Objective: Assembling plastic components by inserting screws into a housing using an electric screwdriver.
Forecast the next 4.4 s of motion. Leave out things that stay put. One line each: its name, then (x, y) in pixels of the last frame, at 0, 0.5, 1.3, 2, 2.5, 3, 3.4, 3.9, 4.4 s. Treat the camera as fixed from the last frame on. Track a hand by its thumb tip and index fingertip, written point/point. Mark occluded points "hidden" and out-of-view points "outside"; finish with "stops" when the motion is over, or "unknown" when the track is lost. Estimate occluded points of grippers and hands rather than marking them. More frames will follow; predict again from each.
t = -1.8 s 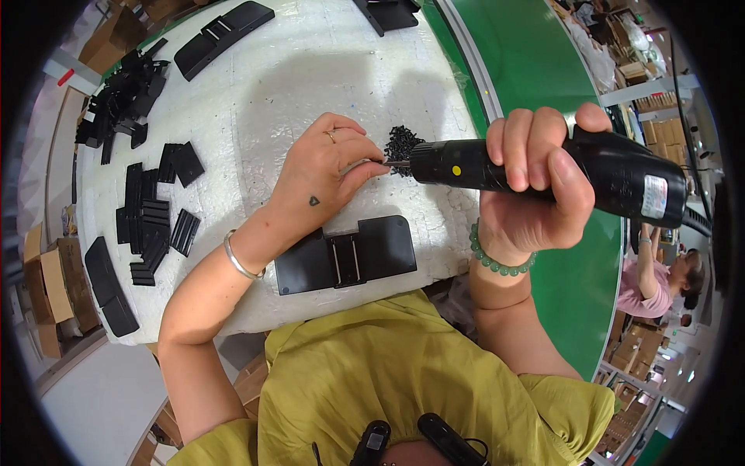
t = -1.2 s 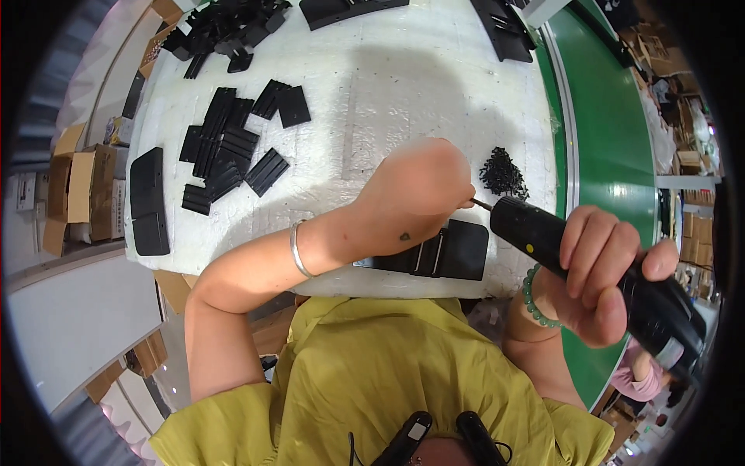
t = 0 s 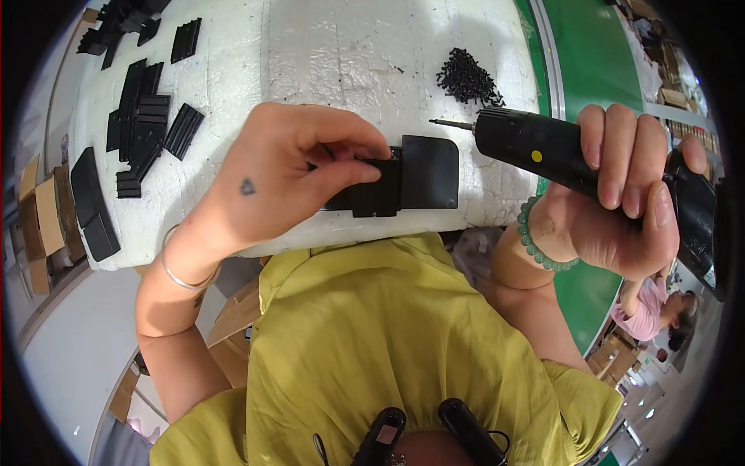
black electric screwdriver: (600, 167) (599, 175) (544, 262) (484, 249) (550, 111) (565, 45) (635, 142) (629, 235) (568, 239)
small black ribbed cover plate: (375, 188) (380, 183) (379, 179) (384, 186) (369, 158) (372, 169) stops
small black screw: hidden hidden hidden hidden hidden (394, 67) (411, 98) (413, 122) hidden
left hand: (358, 170)/(370, 152) (371, 168)/(387, 150) (377, 185)/(378, 146) (390, 181)/(384, 150) (372, 170)/(367, 132) (376, 115)/(372, 83) (408, 104)/(410, 90) (405, 133)/(411, 120) (350, 130)/(372, 70)
right hand: (656, 211)/(697, 160) (661, 219)/(697, 172) (553, 351)/(668, 249) (431, 264)/(530, 219) (574, 114)/(600, 29) (544, 14)/outside unknown

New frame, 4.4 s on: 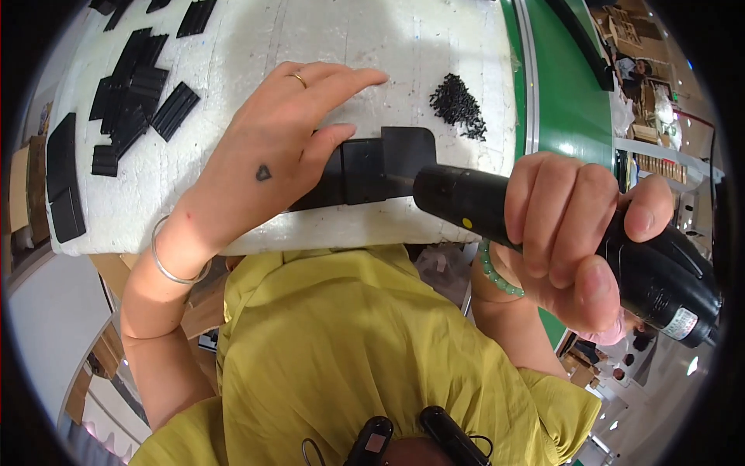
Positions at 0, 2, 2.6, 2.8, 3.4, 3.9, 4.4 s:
black electric screwdriver: (565, 231) (550, 196) (483, 131) (474, 134) (503, 127) (565, 181) (593, 164)
black plastic housing with metal pins: (363, 170) (439, 164) (38, 202) (68, 169) hidden hidden hidden
small black ribbed cover plate: (363, 170) (413, 183) (36, 202) (66, 168) hidden hidden hidden
left hand: (350, 133)/(384, 80) (199, 94)/(299, 131) (52, 250)/(54, 240) (66, 225)/(71, 224) (174, 410)/(179, 414) outside outside
right hand: (564, 282)/(642, 219) (482, 241)/(502, 122) (477, 112)/(462, 54) (468, 117)/(454, 55) (520, 95)/(497, 48) (553, 179)/(551, 124) (596, 158)/(595, 109)

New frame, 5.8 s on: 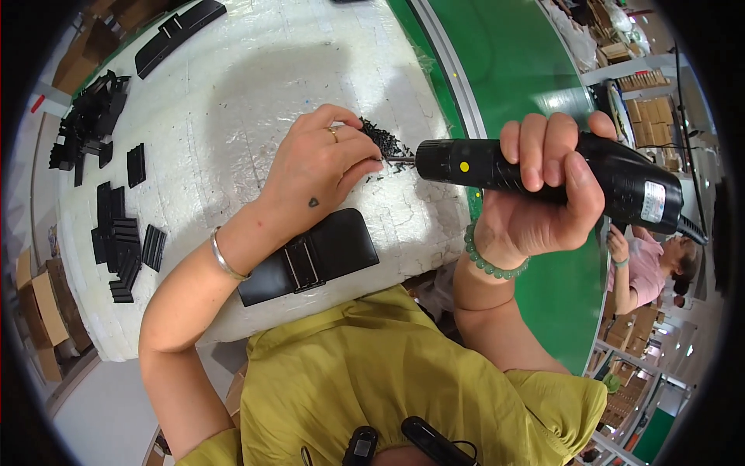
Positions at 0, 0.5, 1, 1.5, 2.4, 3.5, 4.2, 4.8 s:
black electric screwdriver: (549, 172) (544, 243) (496, 207) (455, 228) (463, 240) (269, 356) (478, 149) (506, 248)
small black ribbed cover plate: (153, 247) (153, 247) (150, 243) (292, 259) (298, 265) (303, 269) (282, 259) hidden
small black screw: (384, 160) (355, 178) (314, 204) (317, 227) (326, 237) hidden hidden hidden
left hand: (375, 167)/(371, 156) (378, 198)/(371, 187) (169, 250)/(146, 217) (287, 253)/(294, 231) (287, 249)/(278, 211) (307, 256)/(299, 235) (287, 255)/(269, 211) (359, 215)/(353, 200)
right hand: (582, 167)/(602, 102) (580, 280)/(642, 202) (556, 225)/(588, 132) (554, 277)/(588, 192) (559, 290)/(591, 208) (266, 378)/(279, 354) (460, 129)/(473, 86) (557, 278)/(602, 207)

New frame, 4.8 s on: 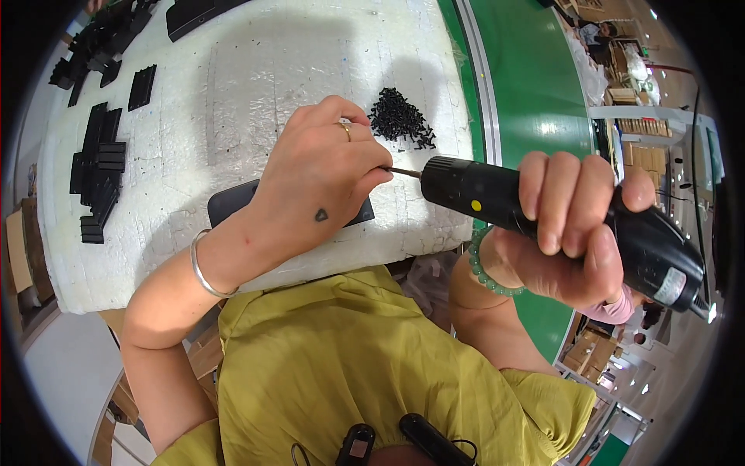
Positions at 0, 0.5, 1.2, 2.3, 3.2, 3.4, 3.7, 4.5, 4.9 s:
black electric screwdriver: (565, 216) (525, 273) (352, 333) (457, 156) (426, 139) (464, 136) (501, 155) (550, 167) (548, 164)
black plastic housing with metal pins: (291, 205) (291, 205) (291, 205) (346, 136) (53, 245) stops
small black ribbed cover plate: hidden hidden (294, 209) (308, 174) (51, 250) (60, 250) stops
black plastic housing with metal pins: (200, 13) (200, 13) (200, 13) (200, 13) (200, 13) (200, 13) outside (237, 7) (337, 202)
small black screw: (385, 169) (361, 197) (233, 271) hidden hidden hidden hidden hidden hidden
left hand: (384, 180)/(383, 162) (339, 206)/(360, 179) (296, 219)/(281, 178) (285, 213)/(258, 127) (54, 272)/(55, 263) (45, 233)/(24, 230) (215, 26)/outside (208, 46)/(206, 0) (280, 240)/(308, 166)
right hand: (601, 248)/(644, 191) (545, 363)/(627, 317) (327, 398)/(378, 350) (350, 225)/(413, 76) (371, 146)/(381, 77) (420, 129)/(427, 77) (467, 146)/(475, 92) (543, 146)/(544, 101) (533, 137)/(549, 105)

